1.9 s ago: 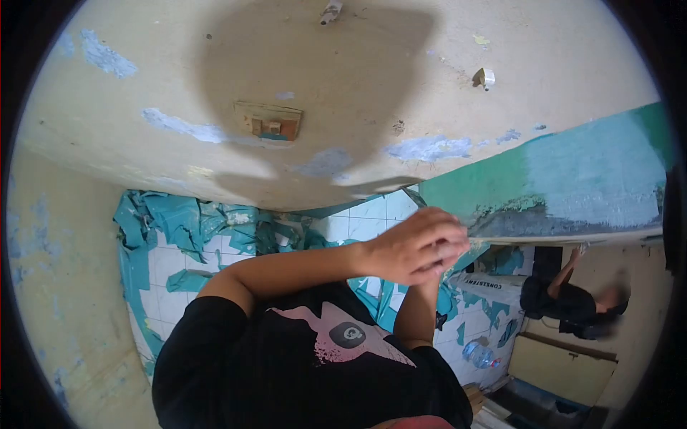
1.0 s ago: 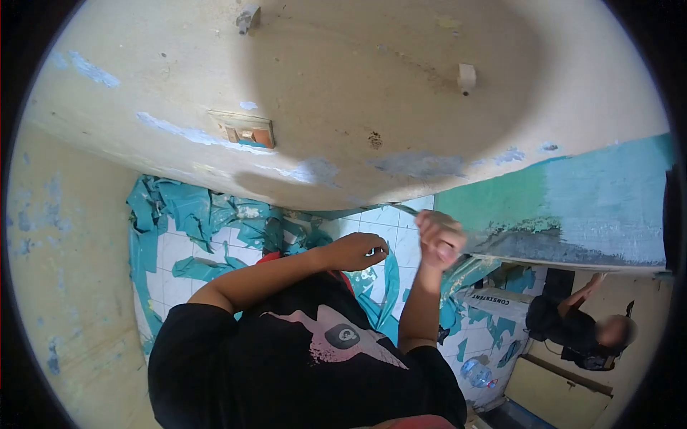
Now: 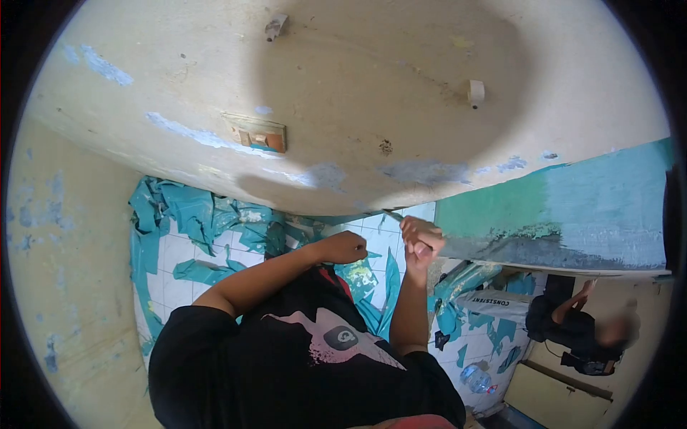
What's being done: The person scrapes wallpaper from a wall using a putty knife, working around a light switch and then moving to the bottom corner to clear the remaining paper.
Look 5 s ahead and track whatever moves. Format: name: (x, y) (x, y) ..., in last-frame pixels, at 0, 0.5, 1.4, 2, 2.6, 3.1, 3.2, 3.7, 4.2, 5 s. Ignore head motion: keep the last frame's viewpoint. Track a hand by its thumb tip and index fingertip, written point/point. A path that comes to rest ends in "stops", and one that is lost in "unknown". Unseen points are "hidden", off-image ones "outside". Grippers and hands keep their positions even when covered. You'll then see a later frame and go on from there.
metal putty knife with dark handle: (404, 221) (423, 259) (374, 224) (373, 236) (371, 249) (369, 261) (371, 239) (370, 241) (389, 242) (387, 230)
large teal wallpaper sheet: (339, 219) (334, 220) (337, 218) (338, 219) (312, 234) stops
left hand: (366, 253)/(363, 254) (393, 214)/(392, 220) (206, 279)/(205, 278) (228, 248)/(233, 244) (216, 261)/(215, 258) (242, 244)/(241, 234) (264, 241)/(265, 236) (373, 237)/(379, 248) (391, 237)/(394, 250) (390, 228)/(394, 234)
right hand: (421, 244)/(414, 248) (442, 276)/(441, 268) (363, 220)/(370, 222) (365, 232)/(371, 238) (353, 327)/(360, 329) (368, 238)/(368, 244) (385, 233)/(382, 240) (375, 265)/(373, 245) (400, 256)/(392, 244) (397, 238)/(393, 232)

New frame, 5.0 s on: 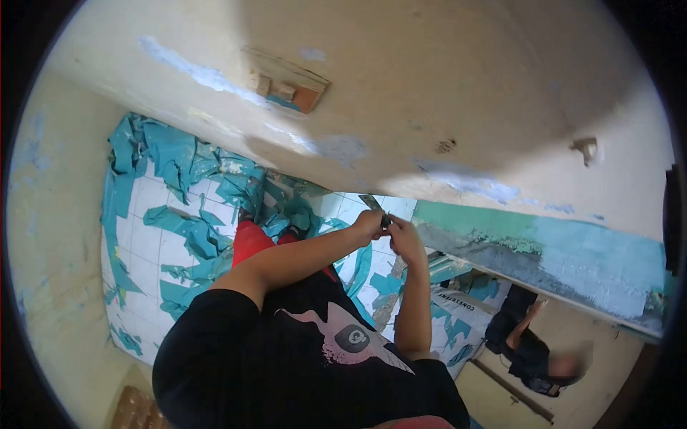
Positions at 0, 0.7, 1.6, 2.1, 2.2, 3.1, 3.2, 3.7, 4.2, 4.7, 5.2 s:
metal putty knife with dark handle: (380, 213) (394, 220) (385, 228) (389, 248) (384, 250) (385, 256) (385, 255) (382, 247) (377, 253) (382, 230) (376, 217)
large teal wallpaper sheet: (296, 202) (296, 202) (296, 202) (296, 202) (296, 202) (355, 224) (335, 236) (366, 263) stops
left hand: (383, 212)/(386, 219) (398, 222)/(399, 233) (385, 223)/(382, 238) (381, 197)/(378, 201) (379, 197)/(375, 200) (336, 211)/(333, 215) (298, 216)/(292, 220) (255, 210)/(246, 191) (361, 205)/(357, 191) (368, 208)/(364, 214) (378, 204)/(381, 209)
right hand: (391, 225)/(386, 217) (402, 242)/(399, 226) (392, 255)/(388, 239) (398, 268)/(392, 255) (393, 271)/(386, 257) (392, 272)/(387, 262) (392, 272)/(387, 261) (389, 267)/(390, 243) (386, 272)/(388, 250) (386, 245)/(382, 234) (384, 237)/(382, 215)

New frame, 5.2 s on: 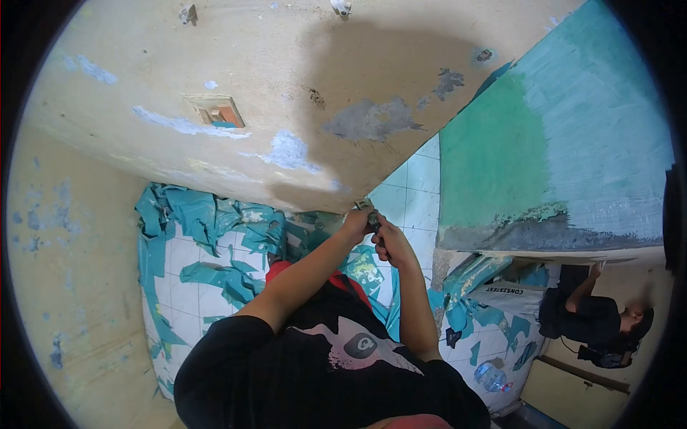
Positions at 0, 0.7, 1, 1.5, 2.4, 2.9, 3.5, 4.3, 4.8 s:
metal putty knife with dark handle: (371, 218) (370, 220) (373, 214) (369, 217) (386, 270) (385, 268) (363, 245) (325, 289) (332, 262)
left hand: (372, 206)/(377, 210) (370, 206)/(373, 211) (374, 199)/(377, 204) (370, 203)/(375, 211) (359, 203)/(362, 209) (265, 255)/(262, 257) (273, 267)/(268, 258) (317, 236)/(313, 235) (312, 236)/(311, 238)
right hand: (381, 233)/(377, 215) (378, 225)/(369, 227) (381, 210)/(375, 218) (377, 225)/(367, 222) (390, 272)/(386, 275) (387, 268)/(381, 270) (364, 252)/(361, 251) (329, 298)/(332, 293) (336, 272)/(338, 269)

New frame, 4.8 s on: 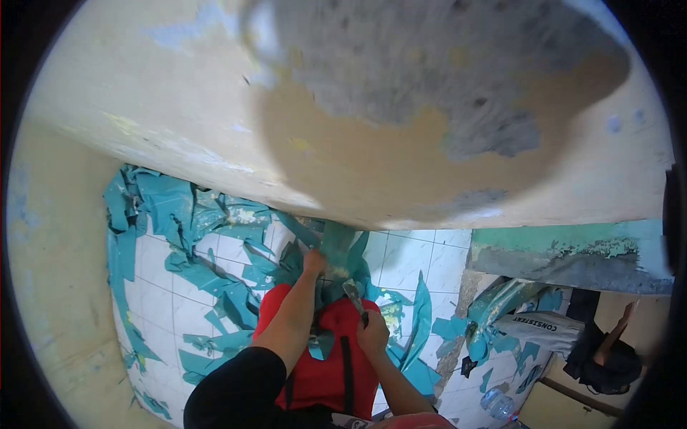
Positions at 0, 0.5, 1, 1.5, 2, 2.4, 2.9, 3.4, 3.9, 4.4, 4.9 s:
metal putty knife with dark handle: (357, 302) (351, 332) (369, 362) (365, 311) (360, 270) (357, 243) (351, 242) (355, 240) (359, 246) (355, 247) (365, 244)
large teal wallpaper sheet: (339, 249) (185, 307) (209, 280) stops
left hand: (325, 254)/(322, 257) (173, 332)/(170, 336) (226, 318)/(224, 305) (282, 373)/(283, 364) (292, 324)/(293, 323) (317, 247)/(316, 242) (319, 244)/(315, 239) (317, 243)/(313, 239) (320, 242)/(318, 238) stops
right hand: (363, 319)/(367, 313) (353, 351)/(358, 346) (363, 376)/(371, 374) (368, 381)/(370, 377) (367, 323)/(365, 317) (359, 247)/(360, 241) (351, 246)/(351, 244) (353, 247)/(353, 243) (359, 254)/(361, 249) (356, 257)/(358, 247) (370, 255)/(371, 245)

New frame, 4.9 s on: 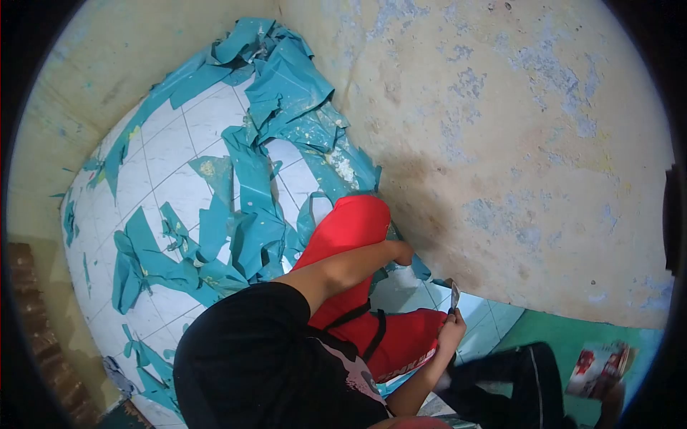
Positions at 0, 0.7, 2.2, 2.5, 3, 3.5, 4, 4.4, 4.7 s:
metal putty knife with dark handle: (453, 301) (447, 292) (447, 326) (448, 327) (447, 326) (441, 314) (432, 298) stops
narrow teal wallpaper strip: (421, 268) (421, 268) (421, 268) (421, 268) (428, 272) (424, 279) (423, 264) (418, 265) (409, 255)
left hand: (408, 264)/(403, 261) (434, 286)/(435, 279) (451, 287)/(451, 292) (450, 287)/(451, 289) (450, 287)/(447, 290) (415, 282)/(409, 288) (384, 309)/(378, 299) (417, 278)/(407, 273) (388, 275)/(385, 270)
right hand: (452, 315)/(455, 307) (448, 305)/(446, 301) (442, 338)/(448, 331) (442, 339)/(449, 332) (443, 339)/(449, 332) (439, 326)/(443, 319) (430, 307)/(428, 306) stops

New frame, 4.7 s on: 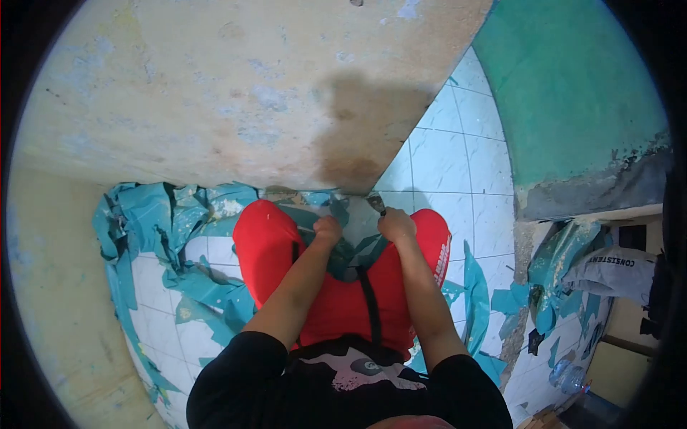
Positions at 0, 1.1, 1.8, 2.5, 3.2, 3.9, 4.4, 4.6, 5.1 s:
metal putty knife with dark handle: (379, 207) (341, 198) (333, 252) (332, 253) (330, 236) (350, 255) (304, 217) (247, 209) (225, 193)
narrow teal wallpaper strip: (322, 201) (310, 200) (311, 198) (287, 193) (221, 243) hidden hidden hidden hidden
crumpled teal wallpaper piece with pale patches: (227, 206) (227, 206) (227, 206) (227, 206) (227, 206) (228, 217) (225, 279) (198, 271) (198, 271)
left hand: (335, 227)/(331, 226) (334, 249)/(331, 249) (334, 201)/(327, 201) (278, 190)/(275, 188) (220, 251)/(210, 247) (253, 228)/(253, 221) (264, 297)/(261, 289) (224, 270)/(222, 263) (206, 260)/(202, 251)
right hand: (385, 218)/(387, 216) (345, 204)/(343, 200) (341, 261)/(337, 260) (341, 261)/(339, 259) (340, 244)/(335, 235) (356, 263)/(354, 253) (307, 226)/(304, 219) (252, 215)/(247, 210) (222, 191)/(222, 191)

